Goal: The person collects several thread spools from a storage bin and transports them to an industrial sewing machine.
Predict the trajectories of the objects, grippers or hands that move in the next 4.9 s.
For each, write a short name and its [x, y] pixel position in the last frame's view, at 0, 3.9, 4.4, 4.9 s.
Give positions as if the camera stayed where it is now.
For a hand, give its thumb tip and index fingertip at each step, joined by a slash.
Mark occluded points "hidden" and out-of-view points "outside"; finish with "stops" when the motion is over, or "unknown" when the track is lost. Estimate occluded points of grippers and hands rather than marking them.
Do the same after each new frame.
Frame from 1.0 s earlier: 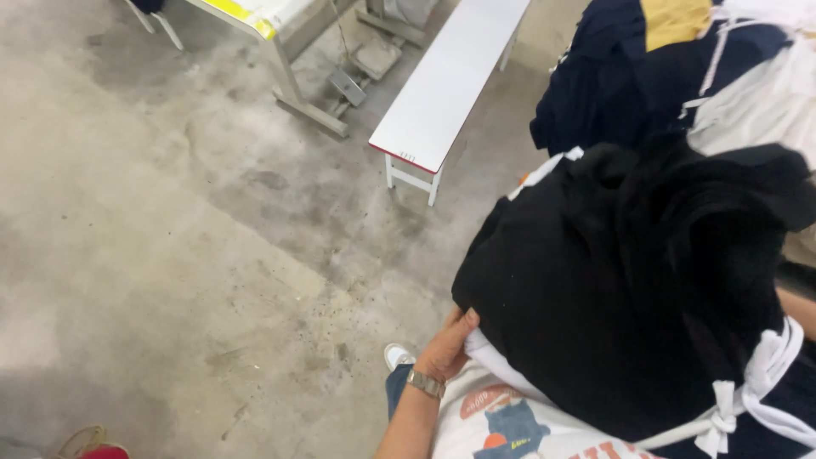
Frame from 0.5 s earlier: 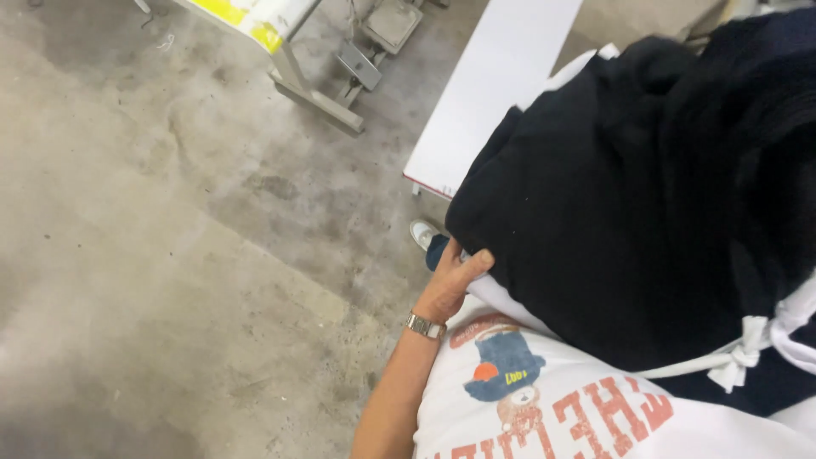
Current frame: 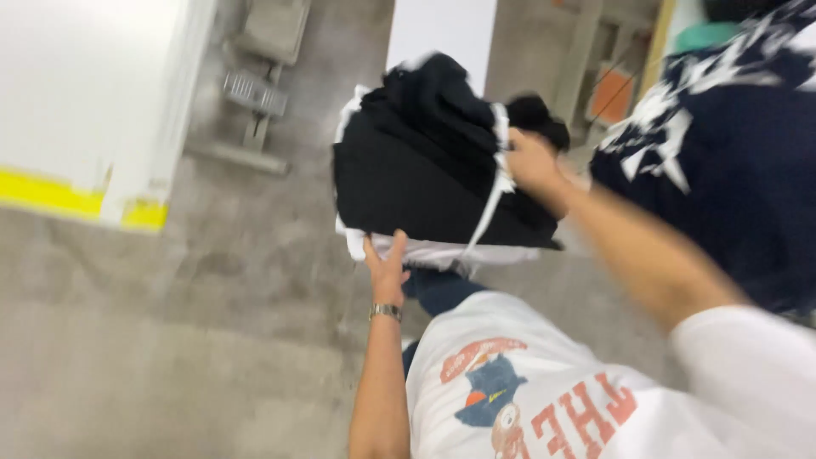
dark blue thread snips: hidden [14, 84] outside outside
right hand: [496, 158]/[494, 140] [2, 87]/[26, 83] outside outside

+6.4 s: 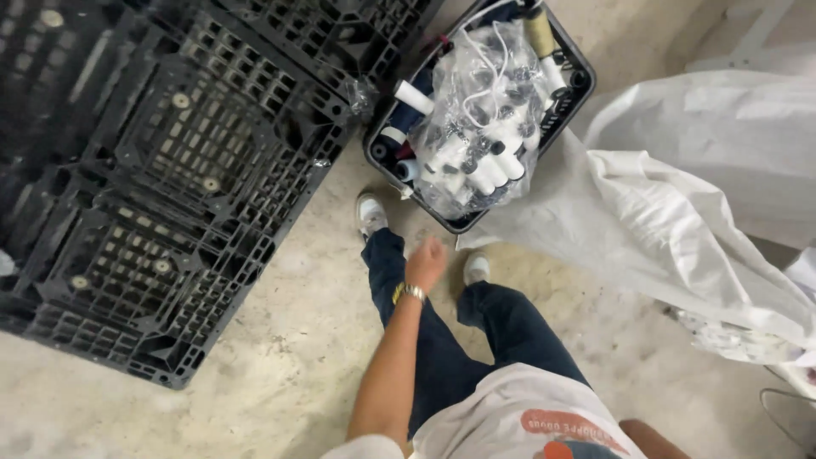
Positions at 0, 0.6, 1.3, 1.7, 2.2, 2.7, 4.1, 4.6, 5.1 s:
dark blue thread snips: hidden hidden hidden hidden hidden hidden [615, 145] [583, 113] [585, 120]
clear plastic bag of thread spools: [474, 121] [489, 101] [488, 97] [484, 101] [499, 83] [490, 97] [599, 90] [540, 95] [513, 100]
large white thread spool: hidden hidden hidden hidden [442, 152] [442, 152] [442, 152] [442, 152] [456, 142]
left hand: [446, 246]/[440, 244] [484, 95]/[461, 64] [469, 108]/[450, 94] [474, 125]/[460, 128] [524, 142]/[525, 128] [521, 183]/[514, 200] [570, 93]/[530, 88] [528, 135]/[499, 124] [487, 162]/[474, 158]
right hand: [608, 432]/[614, 438] [528, 149]/[549, 145] [544, 126]/[548, 124] [541, 122]/[540, 119] [501, 93]/[523, 81] [496, 99]/[513, 84] [614, 106]/[619, 99] [587, 75]/[583, 70] [574, 60]/[584, 57]

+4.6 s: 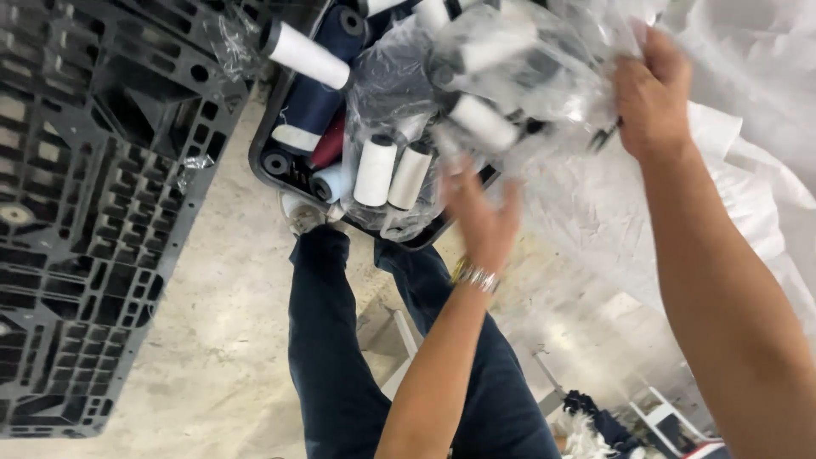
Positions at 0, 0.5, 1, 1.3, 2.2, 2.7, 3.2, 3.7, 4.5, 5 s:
dark blue thread snips: [604, 134] [606, 148] [576, 309] [630, 318] [717, 375] [691, 415] [681, 422] hidden hidden [641, 449]
clear plastic bag of thread spools: [529, 70] [485, 79] [529, 61] stops
large white thread spool: [375, 171] [394, 165] [488, 215] [558, 257] [584, 258] [582, 283] [571, 281] [581, 301] [530, 301] [604, 308]
large white thread spool: [409, 175] [430, 176] [522, 241] [612, 257] [685, 299] [667, 331] [653, 328] [612, 338] [585, 308] [658, 332]
left hand: [510, 175]/[463, 145] [445, 197]/[423, 191] [528, 256]/[503, 214] [596, 256]/[571, 180] [624, 242]/[614, 211] [632, 260]/[609, 240] [620, 264]/[625, 268] [631, 313]/[637, 274] [588, 314]/[570, 269] [677, 301]/[644, 271]
right hand: [621, 62]/[616, 53] [606, 41]/[617, 17] [564, 233]/[538, 218] [656, 262]/[600, 217] [749, 319]/[720, 268] [728, 327]/[699, 307] [745, 326]/[675, 283] [685, 341]/[658, 289] [601, 388]/[583, 373] [676, 376]/[665, 362]

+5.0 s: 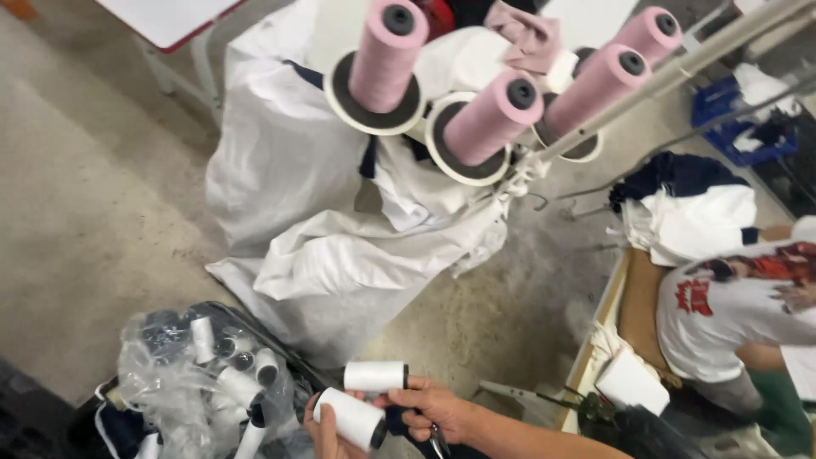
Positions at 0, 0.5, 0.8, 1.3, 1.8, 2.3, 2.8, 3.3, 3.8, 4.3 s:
dark blue thread snips: [439, 441] [446, 455] hidden hidden hidden hidden hidden hidden hidden [350, 388]
clear plastic bag of thread spools: [198, 376] [198, 376] [198, 376] [198, 376] [198, 376] [198, 376] [198, 376] [198, 376] [207, 368] [217, 396]
large white thread spool: [349, 418] [392, 427] outside outside outside outside outside outside [358, 359] [304, 371]
large white thread spool: [375, 376] [396, 413] [442, 437] outside [440, 455] [438, 455] [434, 454] [431, 449] hidden hidden
medium white thread spool: [238, 386] [238, 386] [238, 386] [238, 378] [245, 419] outside outside outside outside outside
left hand: [324, 408]/[318, 399] [350, 422]/[344, 420] [243, 427]/[234, 407] [250, 376]/[239, 389] [233, 412]/[231, 412] outside/[242, 436] outside outside [191, 429]/[173, 433] outside
right hand: [391, 395]/[384, 395] [403, 435]/[404, 432] [461, 458]/[446, 440] outside outside outside outside/[443, 457] outside/[442, 458] [372, 364]/[368, 361] [317, 370]/[317, 366]

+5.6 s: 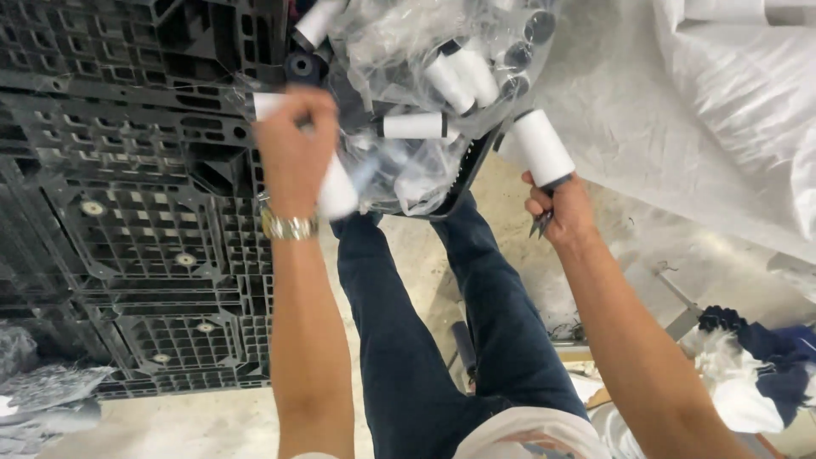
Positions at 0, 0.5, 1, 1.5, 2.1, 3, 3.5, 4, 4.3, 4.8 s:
dark blue thread snips: [541, 223] [553, 287] [565, 272] [547, 232] [556, 256] hidden hidden hidden [553, 342] [569, 325]
large white thread spool: [543, 149] [546, 226] [565, 209] [563, 164] [548, 193] [496, 299] [482, 319] [499, 305] [520, 285] [563, 245]
large white thread spool: [511, 145] [519, 225] [534, 205] [541, 159] [571, 192] [487, 268] [475, 287] [508, 282] [495, 283] [520, 247]
medium white thread spool: [334, 186] [366, 198] [396, 208] [433, 207] [489, 260] [400, 311] [408, 293] [434, 229] [427, 233] hidden
slim white thread spool: hidden hidden hidden hidden hidden [365, 270] [367, 253] [378, 178] [380, 180] [377, 191]
small crumpled clear plastic bag: [418, 176] [418, 171] [441, 164] [447, 170] [440, 174] stops
left hand: [333, 114]/[340, 114] [451, 206]/[449, 198] [406, 148]/[407, 144] [418, 161]/[369, 158] [457, 217]/[443, 205] [386, 264]/[358, 253] [385, 249]/[357, 245] [398, 187]/[370, 192] [392, 192]/[366, 192] [383, 174]/[369, 176]
right hand: [544, 177]/[545, 163] [547, 243]/[550, 234] [565, 227]/[567, 210] [563, 190]/[572, 182] [559, 215]/[562, 202] [524, 281]/[497, 280] [506, 302]/[480, 300] [524, 304]/[520, 282] [529, 299]/[523, 280] [559, 271]/[540, 270]

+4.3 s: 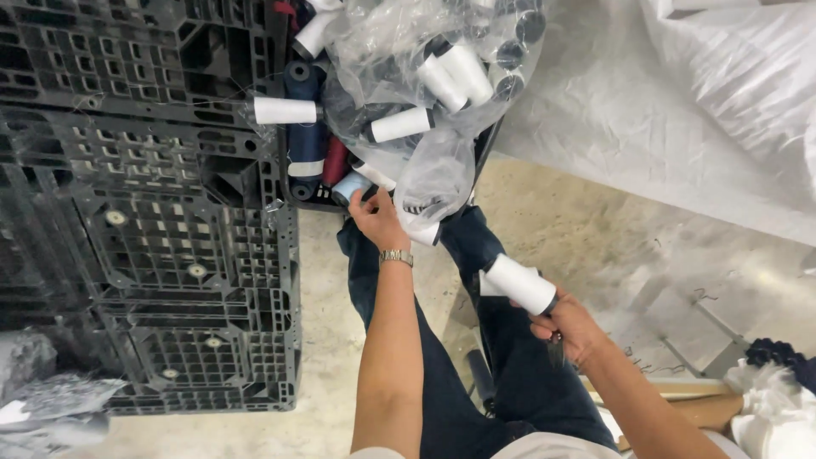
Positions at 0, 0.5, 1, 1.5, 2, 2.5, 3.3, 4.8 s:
dark blue thread snips: [557, 347] [572, 324] [577, 278] [563, 277] [578, 280] [579, 281] [520, 325] hidden
clear plastic bag of thread spools: [431, 70] [431, 70] [431, 70] [431, 70] [431, 70] [431, 70] outside [381, 138]
large white thread spool: [520, 284] [562, 238] [581, 190] [555, 197] [562, 211] [572, 217] [515, 265] [512, 128]
large white thread spool: [493, 283] [517, 241] [531, 193] [504, 181] [521, 187] [539, 182] [485, 235] [539, 123]
slim white thread spool: [375, 176] [367, 182] [358, 190] [475, 205] [505, 205] [536, 216] [486, 266] hidden
small crumpled clear plastic bag: [436, 179] [436, 179] [436, 179] [436, 179] [436, 179] [460, 175] [490, 152] hidden
left hand: [386, 187]/[361, 189] [377, 170]/[365, 174] [359, 196]/[342, 193] [461, 212]/[437, 182] [501, 213]/[484, 182] [499, 161]/[501, 132] outside [395, 232]/[397, 229]
right hand: [530, 299]/[524, 280] [560, 265]/[539, 265] [573, 223]/[557, 219] [553, 217]/[530, 198] [561, 221]/[556, 210] [564, 234]/[565, 229] [515, 277]/[512, 279] [528, 155]/[540, 140]

